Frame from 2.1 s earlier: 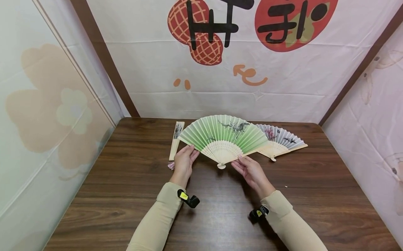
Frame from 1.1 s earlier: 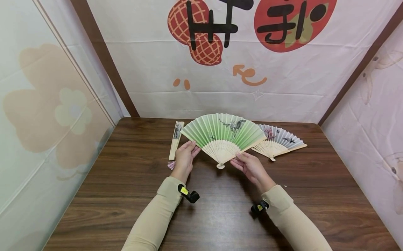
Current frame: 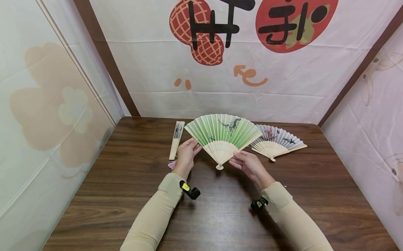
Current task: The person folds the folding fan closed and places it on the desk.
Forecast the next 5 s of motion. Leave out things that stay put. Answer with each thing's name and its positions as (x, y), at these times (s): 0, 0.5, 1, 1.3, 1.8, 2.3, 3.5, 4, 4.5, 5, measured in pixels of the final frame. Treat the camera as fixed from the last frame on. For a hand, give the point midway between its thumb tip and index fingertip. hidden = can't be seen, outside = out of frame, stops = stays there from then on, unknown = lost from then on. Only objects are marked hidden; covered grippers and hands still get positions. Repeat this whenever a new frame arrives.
green folding fan: (222, 139) (222, 141) (223, 142) (222, 143) (222, 143) (221, 143) (220, 145) (220, 145) (221, 148) (220, 149)
left hand: (190, 139) (192, 138) (194, 138) (194, 138) (195, 139) (196, 139) (197, 140) stops

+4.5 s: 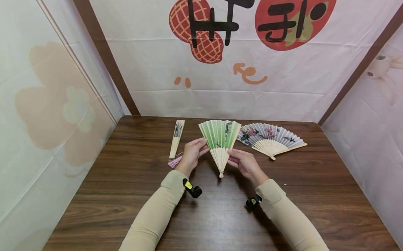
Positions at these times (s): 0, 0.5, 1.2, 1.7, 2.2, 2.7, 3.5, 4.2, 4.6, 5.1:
left hand: (199, 140) (200, 138) (201, 138) (202, 139) (203, 139) (204, 139) (205, 140) (207, 142) stops
right hand: (220, 151) (218, 151) (216, 152) (215, 153) (214, 153) (213, 154) (212, 156) stops

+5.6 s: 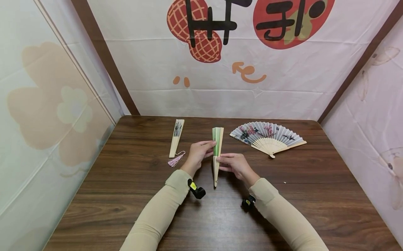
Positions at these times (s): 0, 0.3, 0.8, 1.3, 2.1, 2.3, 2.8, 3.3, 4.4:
green folding fan: (217, 153) (217, 153) (217, 154) (216, 149) (212, 133) (211, 132) (209, 134) (209, 138) (209, 140)
left hand: (207, 142) (208, 142) (208, 142) (208, 140) (202, 134) (201, 133) (199, 134) (200, 138) (200, 141)
right hand: (209, 158) (209, 157) (209, 157) (210, 151) (206, 133) (205, 132) (203, 133) (203, 138) (202, 142)

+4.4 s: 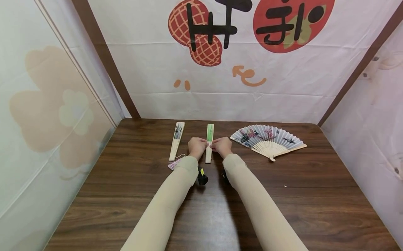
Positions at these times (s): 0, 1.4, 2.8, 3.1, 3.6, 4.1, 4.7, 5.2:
left hand: (200, 143) (211, 140) (221, 137) stops
right hand: (202, 144) (225, 144) (275, 149) (278, 150) stops

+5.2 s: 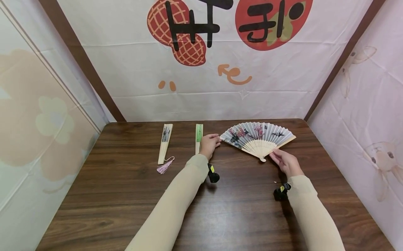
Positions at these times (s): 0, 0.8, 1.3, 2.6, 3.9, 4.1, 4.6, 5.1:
grey floral folding fan: (258, 139) (256, 138) (253, 135) (246, 135) (242, 137) (242, 137) (239, 137) (237, 138)
left hand: (211, 136) (210, 133) (210, 129) (208, 127) stops
right hand: (265, 150) (262, 149) (260, 146) (252, 146) (246, 147) (245, 147) (242, 147) (239, 148)

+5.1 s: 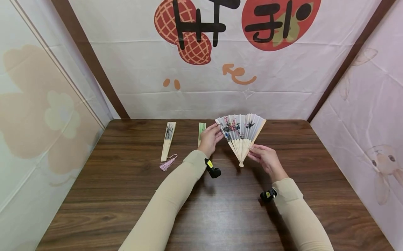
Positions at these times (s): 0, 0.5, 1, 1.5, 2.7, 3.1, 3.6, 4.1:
grey floral folding fan: (241, 137) (239, 138) (239, 140) (238, 140) (236, 142) stops
right hand: (242, 147) (241, 148) (239, 149) (238, 149) (234, 152) (233, 152) stops

